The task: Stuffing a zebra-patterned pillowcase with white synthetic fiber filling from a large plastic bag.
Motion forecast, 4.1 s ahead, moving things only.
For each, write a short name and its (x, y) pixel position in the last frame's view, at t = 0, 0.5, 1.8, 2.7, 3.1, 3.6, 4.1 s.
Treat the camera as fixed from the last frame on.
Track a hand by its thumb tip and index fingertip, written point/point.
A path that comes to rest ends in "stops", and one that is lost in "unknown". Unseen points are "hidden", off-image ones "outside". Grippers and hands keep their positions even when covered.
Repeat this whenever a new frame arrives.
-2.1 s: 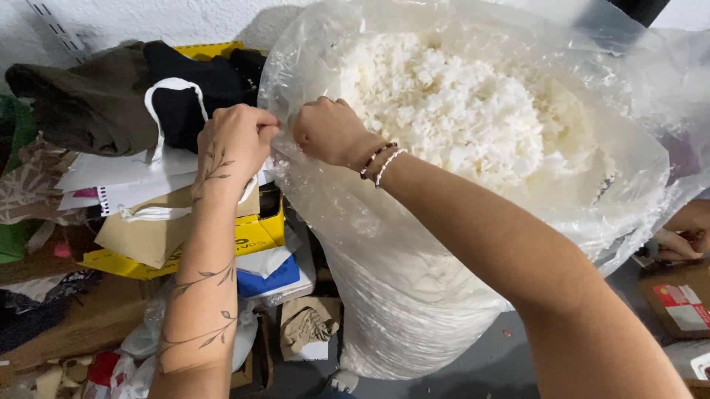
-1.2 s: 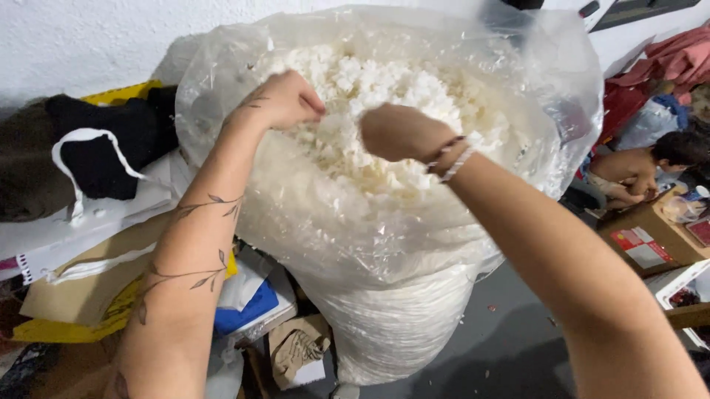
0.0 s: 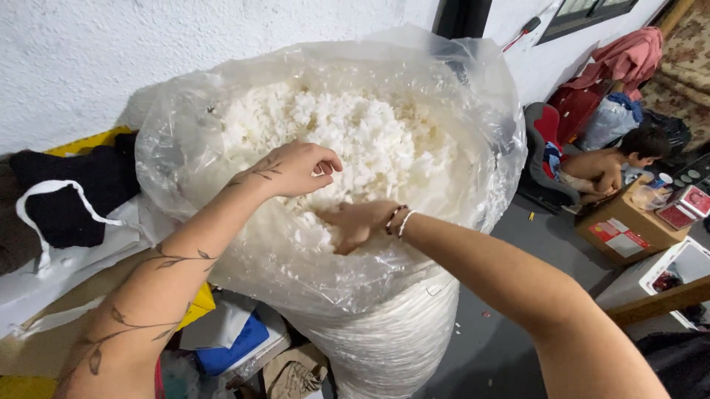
handful of white fiber filling: hidden (338, 175) (330, 144) (328, 155) (327, 161) (343, 162) (345, 157)
left hand: (331, 179)/(338, 174) (330, 150)/(328, 131) (314, 113)/(319, 126) (330, 117)/(365, 127) (321, 103)/(331, 141) (339, 123)/(355, 136) (310, 106)/(389, 136)
right hand: (339, 263)/(316, 215) (342, 218)/(343, 181) (359, 142)/(376, 123) (335, 151)/(325, 115) (362, 176)/(363, 139) (343, 172)/(343, 131) (339, 169)/(336, 137)

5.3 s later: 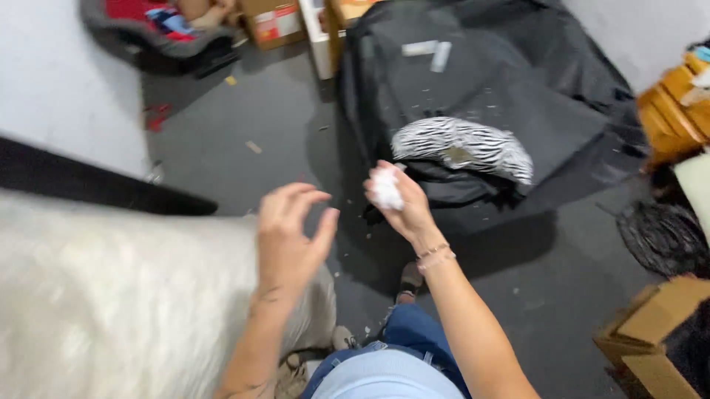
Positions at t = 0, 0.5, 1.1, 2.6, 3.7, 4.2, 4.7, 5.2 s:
zebra-patterned pillowcase: (461, 144) (475, 133) (455, 144) (479, 111) (453, 133) (467, 112) (469, 115) (472, 129)
handful of white fiber filling: (386, 188) (448, 177) (434, 182) hidden hidden hidden hidden hidden
left hand: (329, 212)/(325, 199) (465, 147)/(465, 146) (461, 149)/(462, 149) (463, 130)/(469, 105) (491, 125)/(483, 105) (465, 92)/(447, 106) (476, 104)/(447, 126) (478, 116)/(465, 131)
right hand: (387, 175)/(376, 163) (454, 164)/(446, 159) (433, 175)/(432, 172) (467, 130)/(466, 124) (444, 155)/(436, 160) (448, 129)/(445, 125) (452, 135)/(440, 130) (457, 146)/(454, 145)

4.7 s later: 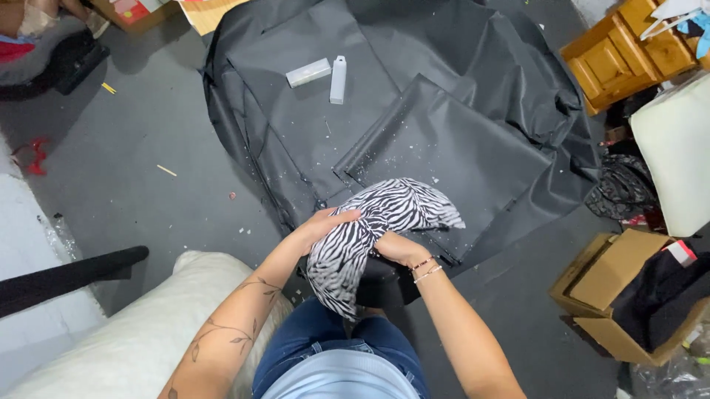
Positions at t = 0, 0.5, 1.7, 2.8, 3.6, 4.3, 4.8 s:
zebra-patterned pillowcase: (368, 222) (374, 237) (397, 209) (372, 224) hidden hidden hidden
left hand: (372, 214)/(351, 212) (385, 203)/(376, 209) (373, 260)/(363, 202) (346, 268)/(336, 221) outside outside unknown
right hand: (354, 241)/(343, 222) (361, 259)/(357, 261) (393, 223)/(394, 227) (404, 257)/(404, 250) outside outside outside

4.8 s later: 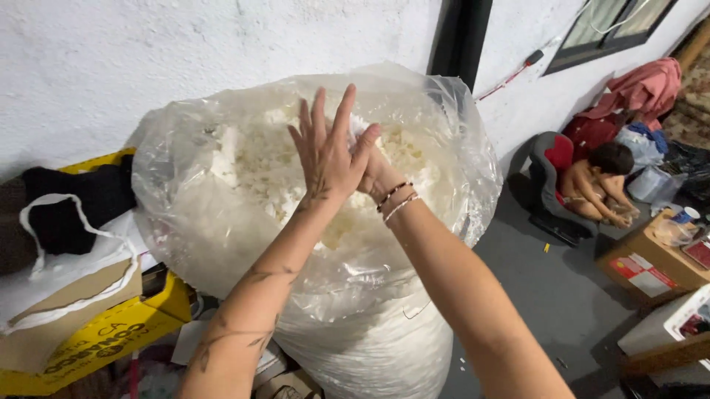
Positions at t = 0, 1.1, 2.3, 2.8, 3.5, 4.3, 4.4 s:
handful of white fiber filling: (355, 133) (318, 159) hidden (356, 150) (320, 199) (329, 173) (339, 171)
left hand: (377, 127)/(350, 88) (301, 127)/(314, 136) (313, 126)/(326, 159) (362, 155)/(365, 153) (347, 182)/(354, 157) (322, 138)/(337, 124) (334, 131)/(343, 125)
right hand: (353, 143)/(352, 140) (347, 174)/(350, 169) (335, 150)/(342, 123) (374, 174)/(370, 134) (319, 219)/(328, 165) (341, 189)/(338, 164) (348, 185)/(343, 173)

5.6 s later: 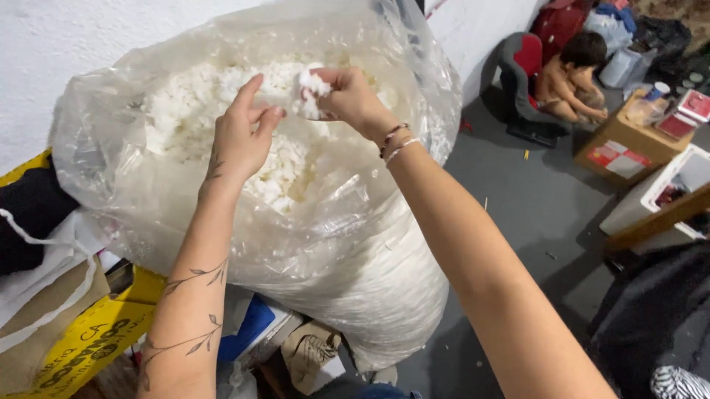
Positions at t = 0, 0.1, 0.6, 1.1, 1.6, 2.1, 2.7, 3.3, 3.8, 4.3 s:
zebra-patterned pillowcase: (681, 383) (681, 383) (681, 383) outside outside outside outside outside outside outside
handful of white fiber filling: (312, 93) (325, 102) (575, 275) outside outside hidden hidden hidden hidden hidden
left hand: (277, 112)/(264, 79) (298, 118)/(274, 79) (586, 259)/(597, 244) outside outside outside outside outside outside outside
right hand: (327, 108)/(313, 106) (331, 105)/(330, 104) (573, 282)/(572, 260) outside outside outside outside outside outside outside

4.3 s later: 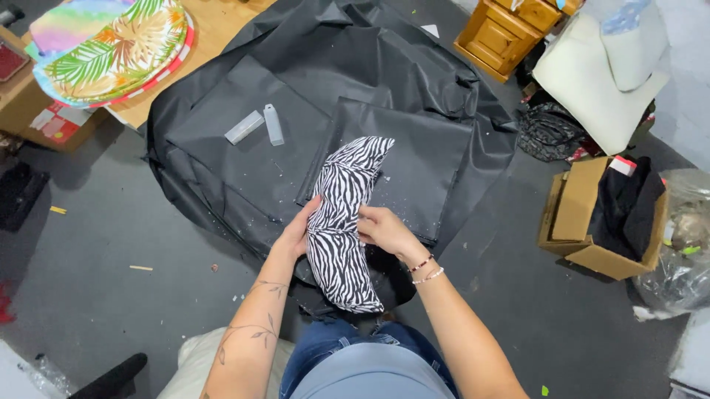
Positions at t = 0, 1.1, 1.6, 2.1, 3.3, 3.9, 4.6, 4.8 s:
zebra-patterned pillowcase: (338, 222) (345, 220) (333, 215) (332, 235) hidden hidden hidden hidden
left hand: (321, 195)/(336, 204) (346, 256)/(324, 207) (327, 250)/(319, 216) (332, 299)/(304, 276) outside unknown
right hand: (358, 226)/(352, 217) (376, 213)/(364, 214) (385, 195)/(378, 195) (362, 230)/(357, 229) outside outside unknown

